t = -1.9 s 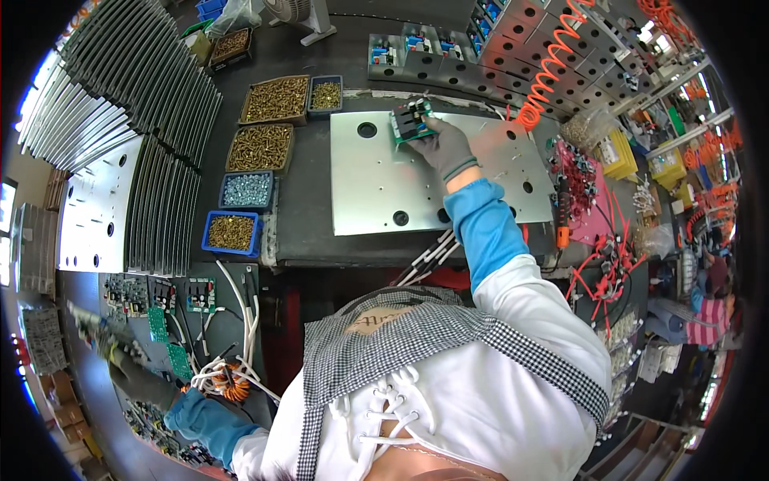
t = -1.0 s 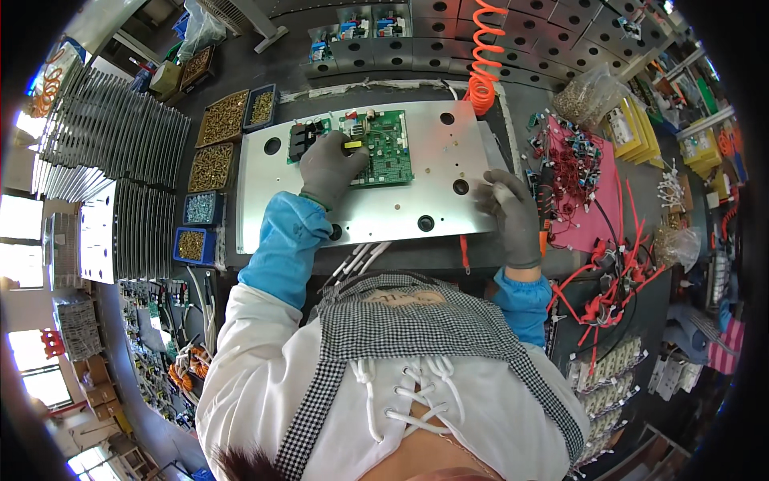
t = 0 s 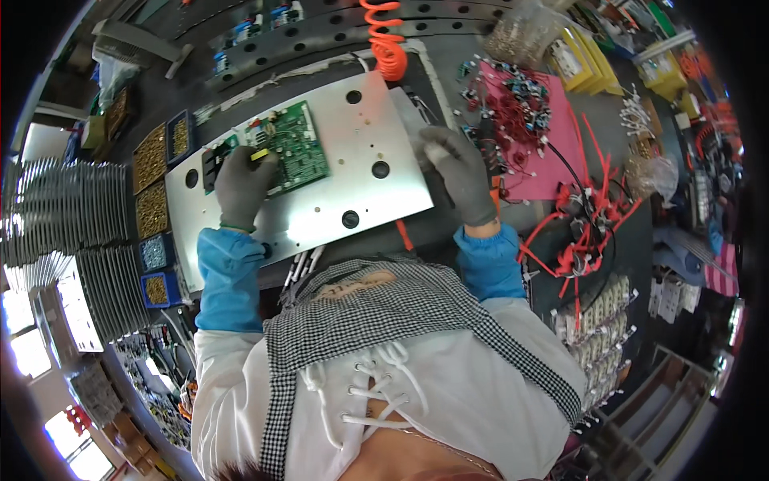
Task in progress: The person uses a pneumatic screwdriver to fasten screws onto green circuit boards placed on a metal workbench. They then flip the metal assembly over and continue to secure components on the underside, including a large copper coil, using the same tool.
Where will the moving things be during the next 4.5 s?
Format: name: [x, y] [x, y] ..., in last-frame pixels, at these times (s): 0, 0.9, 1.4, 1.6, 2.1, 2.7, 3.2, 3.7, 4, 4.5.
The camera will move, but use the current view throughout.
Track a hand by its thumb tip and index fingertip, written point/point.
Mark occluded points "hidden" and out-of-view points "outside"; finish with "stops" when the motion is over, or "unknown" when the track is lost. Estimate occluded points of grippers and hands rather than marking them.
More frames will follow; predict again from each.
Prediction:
orange and black power screwdriver: [493, 174] [509, 177] [579, 93] [516, 33] [477, 76] [403, 133] [394, 39] [345, 23] [313, 30] [296, 3]
left hand: [273, 157]/[260, 157] [164, 287]/[158, 286] [152, 287]/[151, 285] [146, 302]/[145, 296] [212, 231]/[221, 222] [304, 213]/[312, 201] [252, 192]/[248, 184] [270, 193]/[270, 190] stops
right hand: [434, 149]/[429, 136] [505, 158]/[494, 138] [607, 88]/[564, 60] [556, 36]/[496, 13] [504, 100]/[439, 26] [371, 148]/[352, 97] [329, 48]/[328, 36] [286, 44]/[295, 34] [254, 70]/[256, 64] [260, 41]/[261, 40]

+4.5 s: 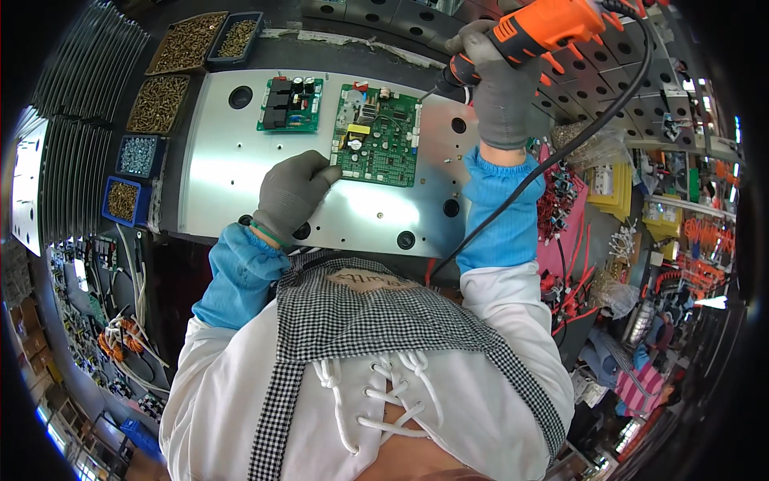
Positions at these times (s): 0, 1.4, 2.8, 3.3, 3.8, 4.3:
orange and black power screwdriver: [523, 38] [544, 171] [515, 170] [521, 181] [502, 165] [457, 146]
left hand: [336, 174]/[326, 170] [363, 196]/[356, 179] [346, 188]/[346, 168] [351, 194]/[347, 178] [332, 188]/[323, 174] [333, 181]/[329, 174]
right hand: [473, 39]/[468, 35] [555, 167]/[532, 122] [523, 155]/[501, 132] [528, 166]/[506, 140] [479, 144]/[469, 126] [358, 168]/[372, 98]

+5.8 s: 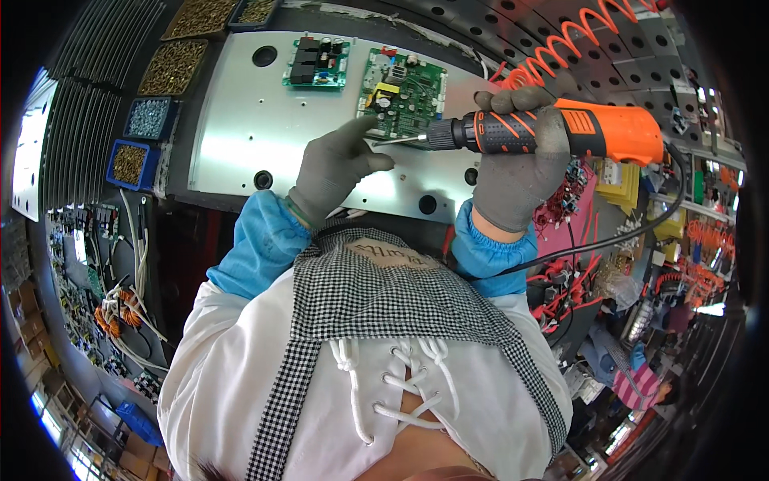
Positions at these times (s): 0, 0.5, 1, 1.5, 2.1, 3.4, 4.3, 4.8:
orange and black power screwdriver: [553, 131] [580, 163] [564, 116] [578, 165] [553, 134] [521, 36] [531, 58] [526, 63]
left hand: [383, 161]/[376, 129] [367, 153]/[383, 140] [379, 145]/[391, 145] [401, 179]/[397, 171] [392, 173]/[384, 158] [352, 105]/[346, 83] [363, 120]/[363, 111] [357, 112]/[357, 99]
right hand: [543, 116]/[541, 85] [538, 138]/[547, 127] [501, 110]/[528, 77] [582, 179]/[554, 126] [545, 117]/[526, 101] [505, 18]/outside [507, 43]/[511, 16] [515, 38]/[529, 18]

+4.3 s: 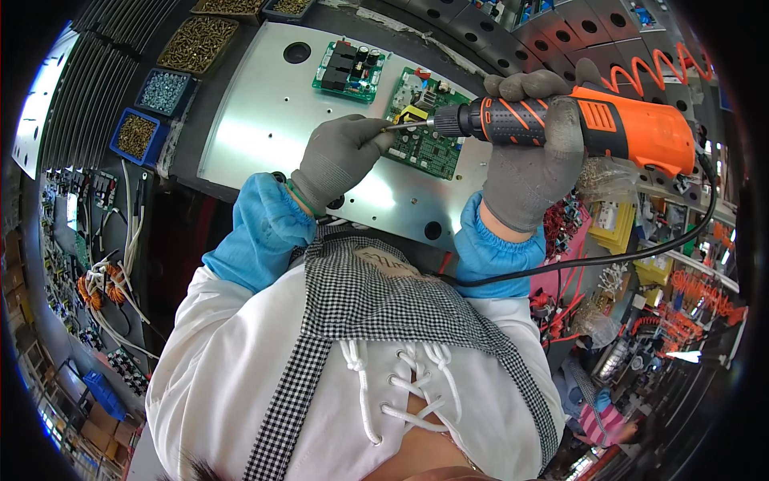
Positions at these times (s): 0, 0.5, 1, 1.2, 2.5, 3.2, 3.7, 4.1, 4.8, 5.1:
orange and black power screwdriver: [571, 126] [560, 122] [572, 116] [558, 64] [539, 32] [535, 34] [521, 96] [515, 81] [548, 51] [542, 43]
left hand: [387, 139]/[387, 129] [382, 130]/[384, 116] [354, 122]/[354, 101] [309, 123]/[325, 109] [312, 114]/[329, 122] [311, 102]/[329, 118] [330, 111]/[347, 128] [320, 90]/[329, 98] [362, 77]/[331, 50] [369, 76]/[341, 45]
right hand: [554, 108]/[562, 81] [558, 101]/[571, 78] [549, 82]/[546, 69] [519, 36]/[522, 36] [479, 14]/[514, 1] [516, 11]/[503, 1] [521, 88]/[499, 58] [528, 59]/[516, 44] [537, 23]/[542, 19] [510, 17]/[505, 14]

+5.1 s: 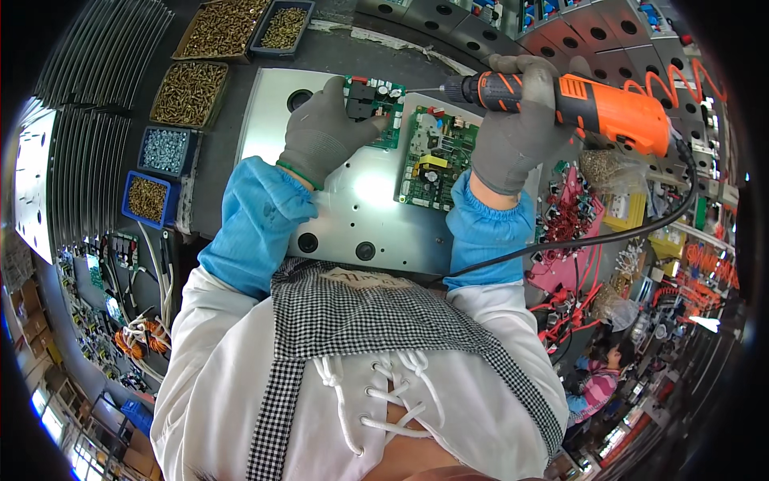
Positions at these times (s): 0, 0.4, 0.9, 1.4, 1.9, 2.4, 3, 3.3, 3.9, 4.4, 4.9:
small green circuit board with black relays: [375, 111] [373, 111] [373, 110] [361, 117] stops
orange and black power screwdriver: [567, 102] [558, 91] [502, 20] [537, 98] [540, 141] [461, 146] [533, 154] [529, 157] [505, 141] [502, 82] [473, 91]
left hand: [382, 122]/[346, 87] [378, 124]/[345, 87] [380, 123]/[345, 85] [301, 79]/[350, 88] [232, 132]/[222, 111] [335, 95]/[337, 84] [299, 124]/[322, 134] [312, 129]/[330, 143] [288, 135]/[312, 132] [152, 198]/[142, 196] [146, 198]/[142, 194]
right hand: [535, 75]/[528, 62] [512, 62]/[519, 53] [439, 16]/[456, 19] [538, 83]/[516, 52] [537, 123]/[529, 90] [375, 161]/[394, 101] [558, 163]/[566, 68] [536, 152]/[547, 85] [526, 131]/[522, 71] [461, 58]/[456, 43] [404, 82]/[431, 35]

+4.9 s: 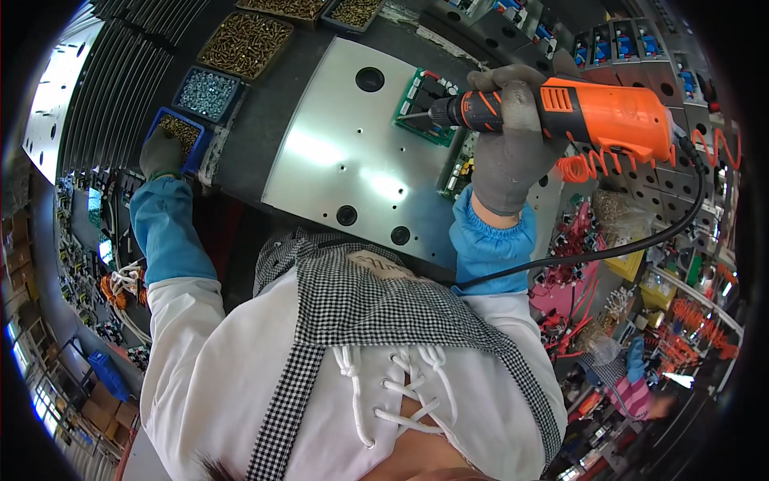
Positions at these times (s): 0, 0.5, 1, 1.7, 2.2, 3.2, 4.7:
orange and black power screwdriver: [559, 114] [496, 37] [580, 115] [567, 127] [581, 154] [576, 83] [592, 193]
left hand: [171, 139]/[166, 135] [166, 138]/[159, 132] [142, 154]/[145, 148] [139, 154]/[141, 148] [322, 115]/[346, 117] [353, 115]/[368, 109] [407, 177]/[411, 165]
right hand: [509, 90]/[535, 60] [417, 72]/[425, 16] [568, 120]/[541, 55] [580, 132]/[555, 88] [618, 170]/[585, 105] [549, 53]/[578, 45] [563, 191]/[595, 132]

